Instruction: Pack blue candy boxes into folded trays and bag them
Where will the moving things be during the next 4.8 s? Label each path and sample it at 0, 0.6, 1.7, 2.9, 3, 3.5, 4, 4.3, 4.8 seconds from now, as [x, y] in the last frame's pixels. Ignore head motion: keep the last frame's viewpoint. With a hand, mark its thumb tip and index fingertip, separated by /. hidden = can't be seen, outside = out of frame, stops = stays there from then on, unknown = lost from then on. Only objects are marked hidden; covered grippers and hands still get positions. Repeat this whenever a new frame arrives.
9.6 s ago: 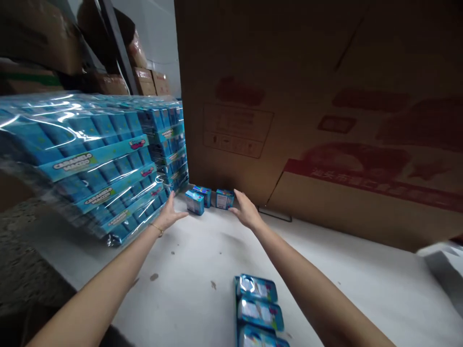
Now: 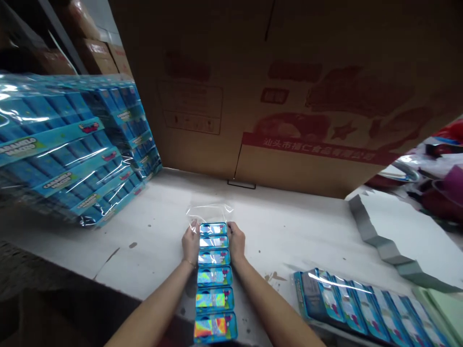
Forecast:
blue folded cardboard tray: [215, 284] [211, 304] [215, 326] [215, 326] [215, 326] [215, 326] [213, 282] [214, 269] [216, 273]
bunch of three blue candy boxes: [214, 243] [212, 267] [213, 270] [213, 270] [213, 270] [213, 270] [215, 238] [215, 231] [215, 234]
bunch of three blue candy boxes: [215, 302] [211, 338] outside outside outside outside [212, 293] [214, 280] [216, 291]
clear plastic bag: [211, 216] [214, 223] [214, 227] [214, 233] [212, 236] [212, 272] [214, 271] [215, 259] [218, 268]
left hand: [199, 226]/[199, 222] [197, 251]/[189, 235] [197, 261]/[199, 262] [192, 274]/[188, 282] [192, 279]/[189, 286] [185, 329]/[181, 341] [187, 304]/[189, 305] [193, 289]/[194, 282] [189, 304]/[191, 292]
right hand: [227, 227]/[225, 228] [234, 251]/[236, 239] [235, 264]/[230, 259] [236, 277]/[235, 283] [235, 276]/[235, 283] [247, 327]/[246, 342] [243, 317]/[242, 329] [238, 291]/[237, 293] [252, 333]/[241, 326]

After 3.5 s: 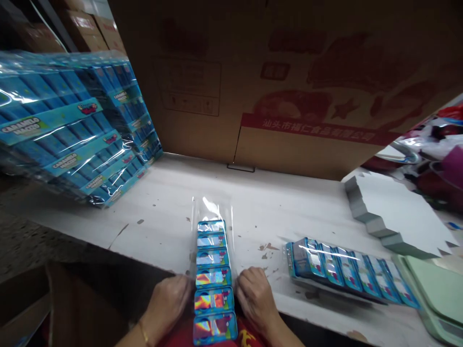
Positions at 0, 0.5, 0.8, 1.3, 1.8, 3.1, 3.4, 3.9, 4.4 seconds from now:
blue folded cardboard tray: [213, 285] [213, 247] [213, 237] [215, 239] [215, 239] [190, 215] [187, 218] [179, 224] [128, 272]
bunch of three blue candy boxes: [212, 241] [214, 213] [214, 206] [214, 208] [214, 208] [201, 197] [198, 199] [190, 205] [146, 253]
bunch of three blue candy boxes: [214, 302] [212, 256] [213, 244] [215, 250] [215, 250] [171, 219] [167, 222] [155, 230] [82, 283]
clear plastic bag: [212, 241] [213, 239] [214, 229] [216, 236] [215, 226] [190, 210] [188, 213] [181, 217] [136, 259]
left hand: [189, 284]/[186, 293] [190, 264]/[192, 265] [195, 252]/[195, 247] [192, 264]/[193, 255] [195, 258]/[194, 263] [164, 246]/[164, 232] [164, 247]/[165, 232] [147, 234]/[153, 237] [90, 255]/[96, 258]
right hand: [241, 281]/[241, 292] [238, 273]/[237, 282] [234, 254]/[233, 256] [244, 282]/[235, 278] [216, 272]/[208, 266] [217, 191]/[214, 195] [215, 193]/[212, 197] [211, 192]/[214, 193] [176, 228]/[184, 229]

